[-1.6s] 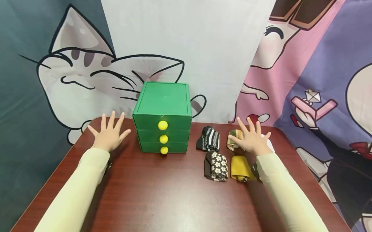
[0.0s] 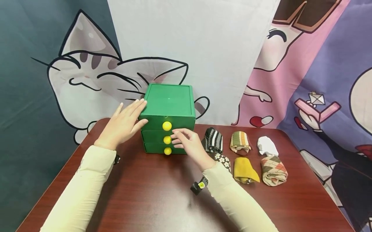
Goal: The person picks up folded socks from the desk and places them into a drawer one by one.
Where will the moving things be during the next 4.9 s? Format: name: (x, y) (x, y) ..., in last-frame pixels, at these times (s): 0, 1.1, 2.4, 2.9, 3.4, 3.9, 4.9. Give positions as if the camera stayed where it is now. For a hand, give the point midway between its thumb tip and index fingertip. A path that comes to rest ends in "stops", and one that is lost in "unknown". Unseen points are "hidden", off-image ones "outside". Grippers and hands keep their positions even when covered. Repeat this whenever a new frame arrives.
green top drawer with yellow knob: (167, 123) (167, 126) (164, 149) (164, 159) stops
right hand: (172, 132) (164, 131) (162, 157) (162, 169) (168, 172) (205, 158) (221, 136)

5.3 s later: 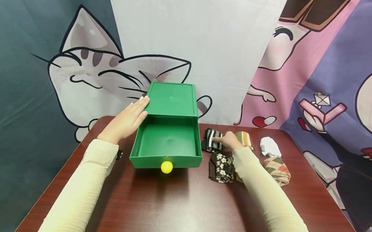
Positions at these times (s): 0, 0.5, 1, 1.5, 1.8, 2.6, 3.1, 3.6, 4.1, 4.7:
black and white striped folded socks: (213, 140) (212, 140) (211, 139) (215, 134) (217, 130) (222, 118) (210, 113) (180, 118) (164, 132) (156, 141)
right hand: (218, 140) (216, 140) (214, 139) (217, 134) (219, 129) (227, 114) (216, 109) (184, 114) (167, 128) (163, 136)

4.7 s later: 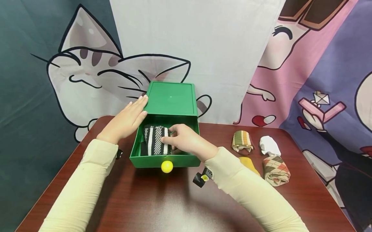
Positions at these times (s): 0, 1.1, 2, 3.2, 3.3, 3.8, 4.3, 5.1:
dark floral folded socks: (220, 166) (220, 166) (220, 166) (220, 166) (219, 166) (219, 167) (217, 162) (220, 151)
right hand: (163, 136) (181, 126) (227, 145) (225, 161) (224, 162) (221, 164) (220, 157) (225, 146)

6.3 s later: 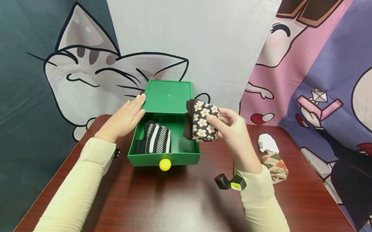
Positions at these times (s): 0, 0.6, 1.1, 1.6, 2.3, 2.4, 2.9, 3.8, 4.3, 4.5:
green top drawer with yellow knob: (164, 158) (164, 158) (164, 158) (164, 158) (164, 158) (164, 158) (164, 158) (164, 158) (163, 150) (165, 142)
dark floral folded socks: (203, 121) (183, 130) (176, 133) (179, 135) stops
right hand: (209, 113) (185, 119) (179, 126) (183, 125) (197, 130) (198, 137) (184, 166) (161, 173) (160, 164) (161, 157)

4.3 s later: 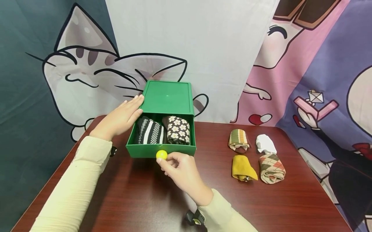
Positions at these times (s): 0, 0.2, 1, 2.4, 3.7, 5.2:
green top drawer with yellow knob: (161, 150) (163, 142) (164, 126) (166, 121) stops
green middle drawer with yellow knob: hidden hidden (159, 138) (165, 135) (164, 149) (162, 173)
right hand: (158, 164) (159, 156) (162, 137) (167, 139) (161, 156) (165, 185)

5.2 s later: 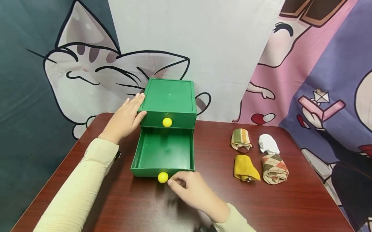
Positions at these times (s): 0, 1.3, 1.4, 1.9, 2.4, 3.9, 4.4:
green and orange striped folded socks: (241, 139) (241, 139) (241, 139) (239, 139) (239, 139) (231, 133) (223, 133)
right hand: (167, 185) (241, 131) (242, 131) (245, 137) (243, 142) (236, 132) (228, 133)

